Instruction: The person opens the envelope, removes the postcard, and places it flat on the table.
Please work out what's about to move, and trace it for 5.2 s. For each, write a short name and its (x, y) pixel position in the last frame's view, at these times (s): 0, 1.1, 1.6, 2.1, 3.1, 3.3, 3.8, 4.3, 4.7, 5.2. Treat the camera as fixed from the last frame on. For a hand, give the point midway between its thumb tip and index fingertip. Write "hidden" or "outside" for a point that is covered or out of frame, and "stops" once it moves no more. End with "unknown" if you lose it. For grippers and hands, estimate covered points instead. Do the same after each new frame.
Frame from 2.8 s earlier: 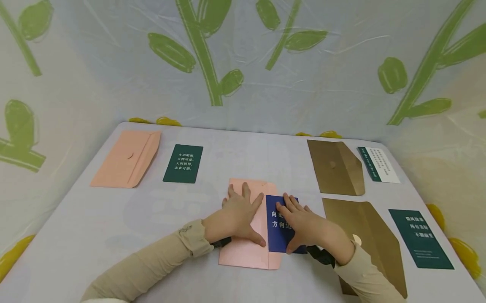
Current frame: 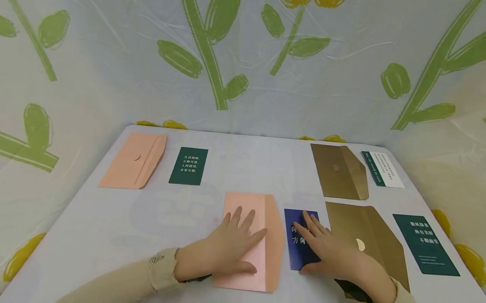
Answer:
blue postcard with white text: (305, 239) (301, 216) (296, 197) (293, 182) (292, 170) stops
pink envelope: (249, 240) (251, 217) (249, 191) (248, 172) (248, 165) stops
left hand: (262, 253) (262, 252) (260, 217) (264, 193) (260, 189) (260, 189) (258, 186) stops
right hand: (298, 250) (291, 233) (286, 211) (283, 191) (284, 178) stops

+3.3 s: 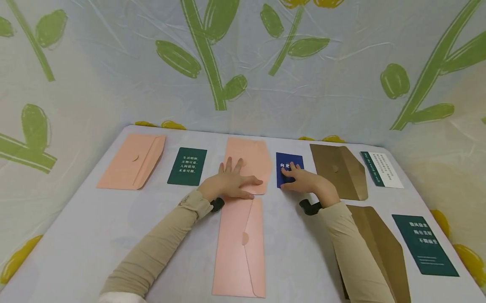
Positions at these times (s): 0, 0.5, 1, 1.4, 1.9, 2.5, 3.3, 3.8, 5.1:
left hand: (259, 190) (257, 186) (257, 185) (256, 185) (256, 185) (256, 184) (242, 251) (241, 255) (241, 257)
right hand: (283, 178) (282, 177) (283, 175) (284, 175) (284, 176) (279, 165) (248, 249) unknown

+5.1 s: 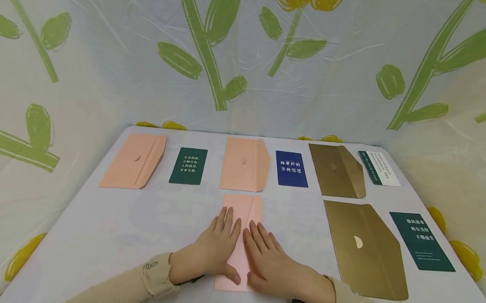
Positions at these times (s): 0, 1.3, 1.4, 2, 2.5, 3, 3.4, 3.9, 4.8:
left hand: (241, 253) (248, 257) (248, 257) (248, 256) (250, 253) (267, 237) (267, 235) (265, 233) (265, 237)
right hand: (248, 254) (274, 253) stops

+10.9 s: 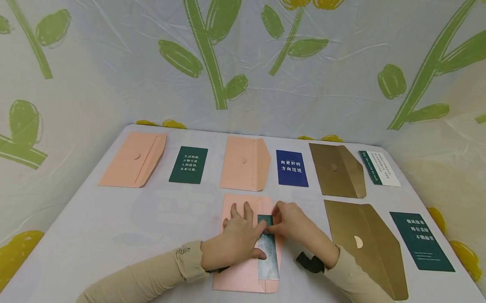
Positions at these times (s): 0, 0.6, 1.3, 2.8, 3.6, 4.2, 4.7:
glossy dark green postcard: (267, 247) (266, 247) (266, 249) (269, 249) (285, 246) (303, 244) (304, 243)
left hand: (264, 242) (265, 242) (265, 243) (264, 243) (263, 243) (272, 246) (273, 248)
right hand: (271, 227) (271, 232) (270, 230) (276, 235) (295, 234) (312, 232) (303, 237)

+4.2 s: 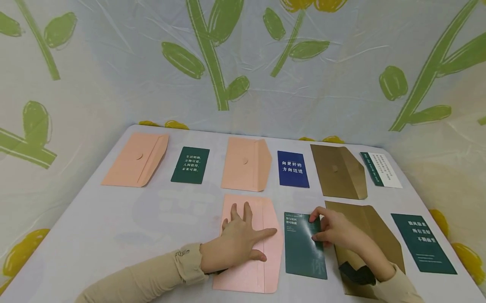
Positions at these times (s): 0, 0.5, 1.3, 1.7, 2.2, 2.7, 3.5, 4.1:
pink envelope: (247, 242) (247, 241) (228, 246) (199, 249) (170, 250) (140, 249) (96, 243) (94, 242)
glossy dark green postcard: (304, 244) (305, 244) (295, 246) (283, 248) (263, 249) (248, 250) hidden hidden
left hand: (273, 246) (274, 248) (252, 258) (223, 261) (190, 261) (151, 259) (110, 247) (104, 248)
right hand: (313, 232) (304, 238) (288, 252) (275, 253) (255, 256) (239, 257) unknown

